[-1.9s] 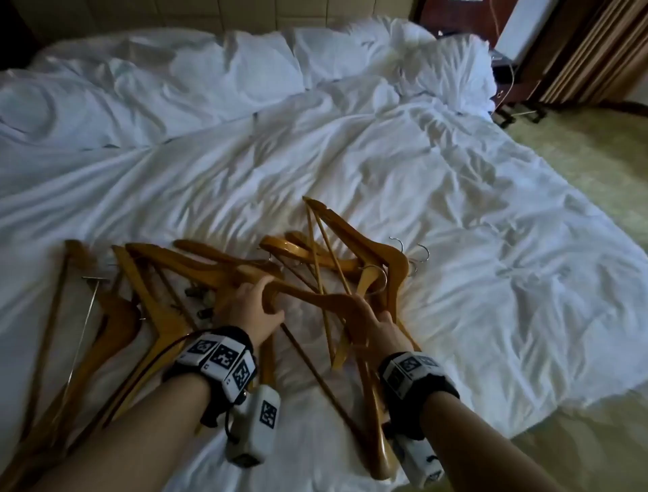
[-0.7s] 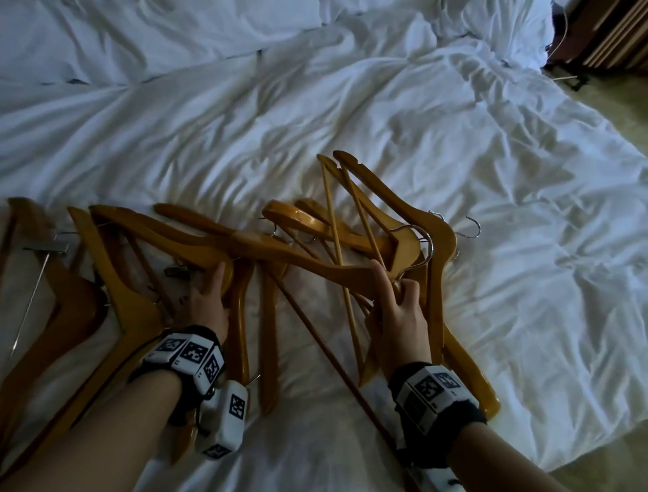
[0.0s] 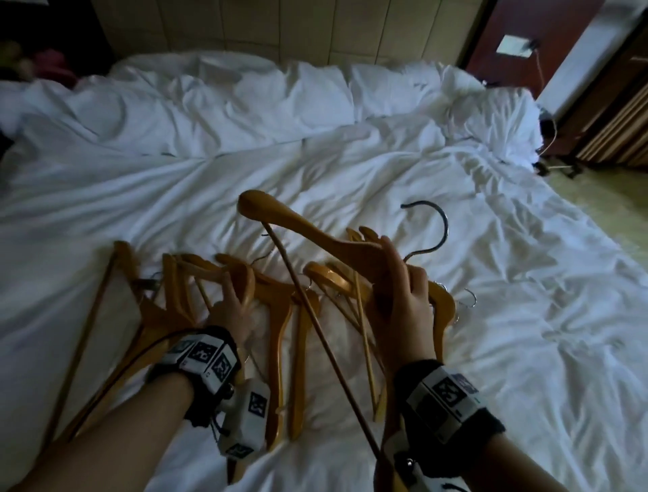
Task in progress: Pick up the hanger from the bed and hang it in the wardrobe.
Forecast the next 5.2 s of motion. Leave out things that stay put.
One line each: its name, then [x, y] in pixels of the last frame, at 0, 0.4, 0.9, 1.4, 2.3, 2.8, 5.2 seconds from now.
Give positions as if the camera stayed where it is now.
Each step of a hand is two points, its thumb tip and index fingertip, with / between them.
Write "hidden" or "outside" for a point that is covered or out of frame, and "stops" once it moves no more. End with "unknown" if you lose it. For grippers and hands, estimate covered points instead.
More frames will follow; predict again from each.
wide-shouldered wooden hanger: [373, 266] [398, 205] [329, 189] hidden hidden hidden hidden
wooden hanger with metal clips: [238, 284] [218, 226] [162, 128] hidden hidden hidden hidden
left hand: [250, 316]/[224, 274] [241, 239]/[232, 251] [190, 163]/[179, 166] unknown
right hand: [367, 295]/[382, 238] [403, 227]/[391, 171] [340, 210]/[337, 178] unknown

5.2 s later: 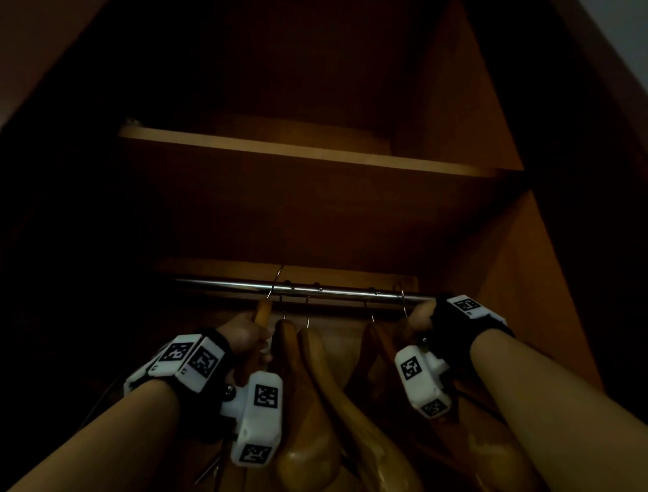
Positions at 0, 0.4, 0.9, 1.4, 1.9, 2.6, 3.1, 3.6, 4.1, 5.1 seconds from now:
wide-shouldered wooden hanger: [415, 335] [411, 342] [401, 345] [413, 359] [413, 359] hidden hidden hidden hidden hidden
wooden hanger with metal clips: [259, 325] [262, 329] [256, 341] [261, 350] hidden hidden hidden hidden hidden hidden
left hand: [270, 331]/[271, 333] [273, 339]/[274, 343] [268, 346]/[267, 359] [265, 405]/[271, 392] [338, 357]/[304, 329] unknown
right hand: [410, 334]/[415, 321] [401, 345]/[411, 332] [416, 357]/[408, 341] [436, 419]/[425, 372] [597, 418]/[534, 334] unknown

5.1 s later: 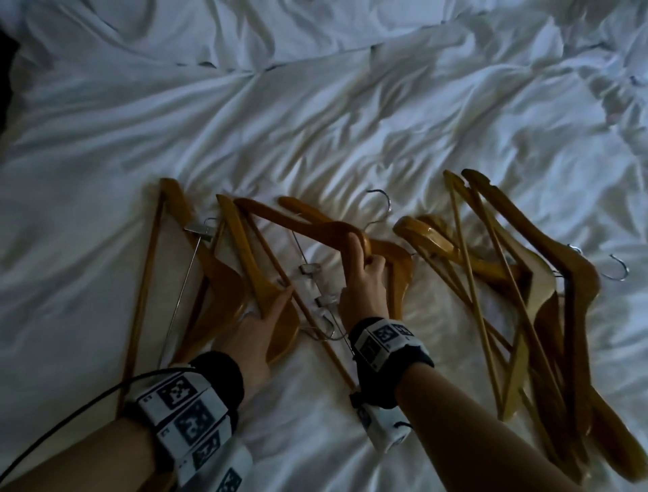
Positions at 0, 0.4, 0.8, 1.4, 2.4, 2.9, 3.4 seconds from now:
brown wooden hanger with bar: [346, 241] [332, 225] [237, 95] hidden [223, 209] hidden hidden
light wooden hanger with clips: [278, 314] [211, 290] [42, 204] hidden outside hidden hidden
left hand: [258, 355]/[290, 284] [205, 338]/[225, 247] [36, 266]/outside unknown
right hand: [348, 296]/[349, 235] [339, 271]/[357, 232] [238, 176]/[238, 74] unknown

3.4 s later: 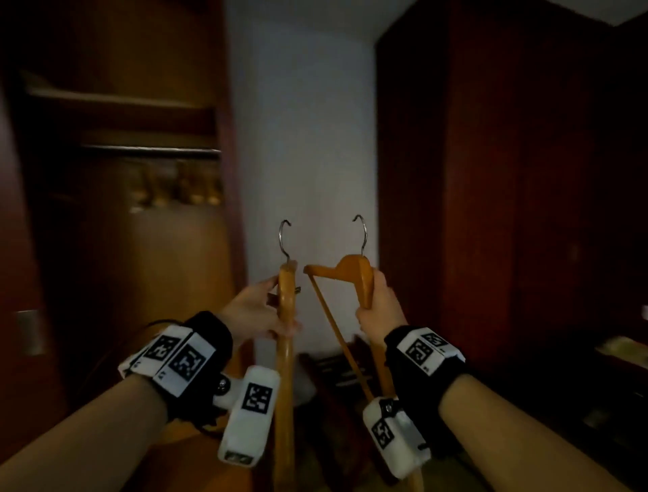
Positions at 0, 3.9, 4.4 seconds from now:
brown wooden hanger with bar: [358, 276] [167, 173] hidden
light wooden hanger with clips: [287, 299] [114, 176] hidden
left hand: [298, 336]/[303, 289] [122, 174]/[118, 162] [177, 195]/[182, 179]
right hand: [363, 309]/[361, 269] [161, 183]/[166, 169] [200, 199]/[211, 179]

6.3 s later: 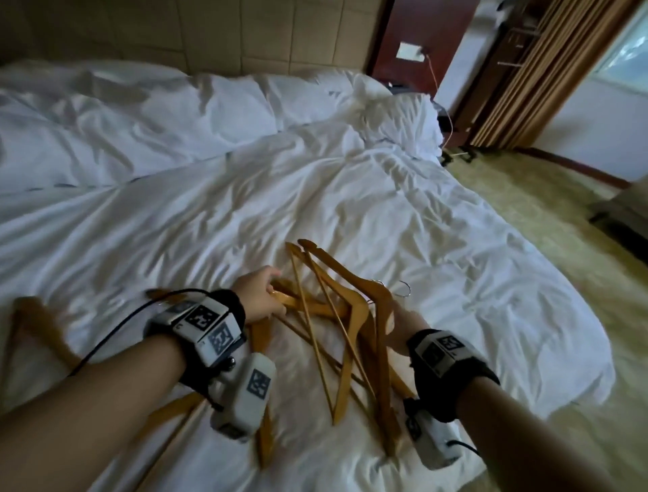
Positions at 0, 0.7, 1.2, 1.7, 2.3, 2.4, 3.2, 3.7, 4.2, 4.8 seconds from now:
dark wooden hanger with bar: [379, 299] [383, 297] [406, 285] [467, 293] [487, 281] [484, 259] hidden hidden hidden hidden
light wooden hanger with bar: [355, 306] [355, 306] [355, 306] [359, 304] [343, 286] [340, 265] hidden hidden hidden hidden
left hand: [286, 311]/[281, 274] [319, 319]/[316, 296] [320, 304]/[318, 280] [373, 331]/[373, 294] [348, 308]/[352, 268] [346, 289]/[347, 247] unknown
right hand: [381, 330]/[387, 307] [374, 316]/[394, 300] [396, 308]/[418, 281] [457, 319]/[482, 291] [474, 308]/[501, 281] [472, 287]/[499, 257] unknown

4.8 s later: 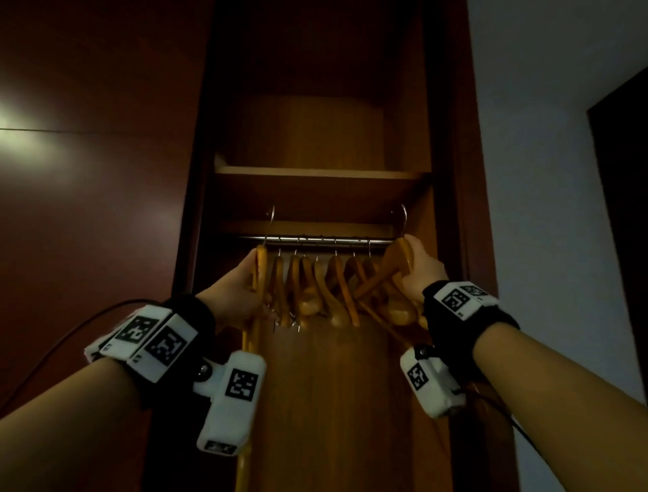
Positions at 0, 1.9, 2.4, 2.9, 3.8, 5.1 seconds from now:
dark wooden hanger with bar: [398, 259] [347, 262] [347, 263] [350, 268] hidden hidden
right hand: [400, 273]/[407, 229] [343, 266]/[346, 253] [345, 266]/[346, 253] [349, 278]/[352, 262] unknown

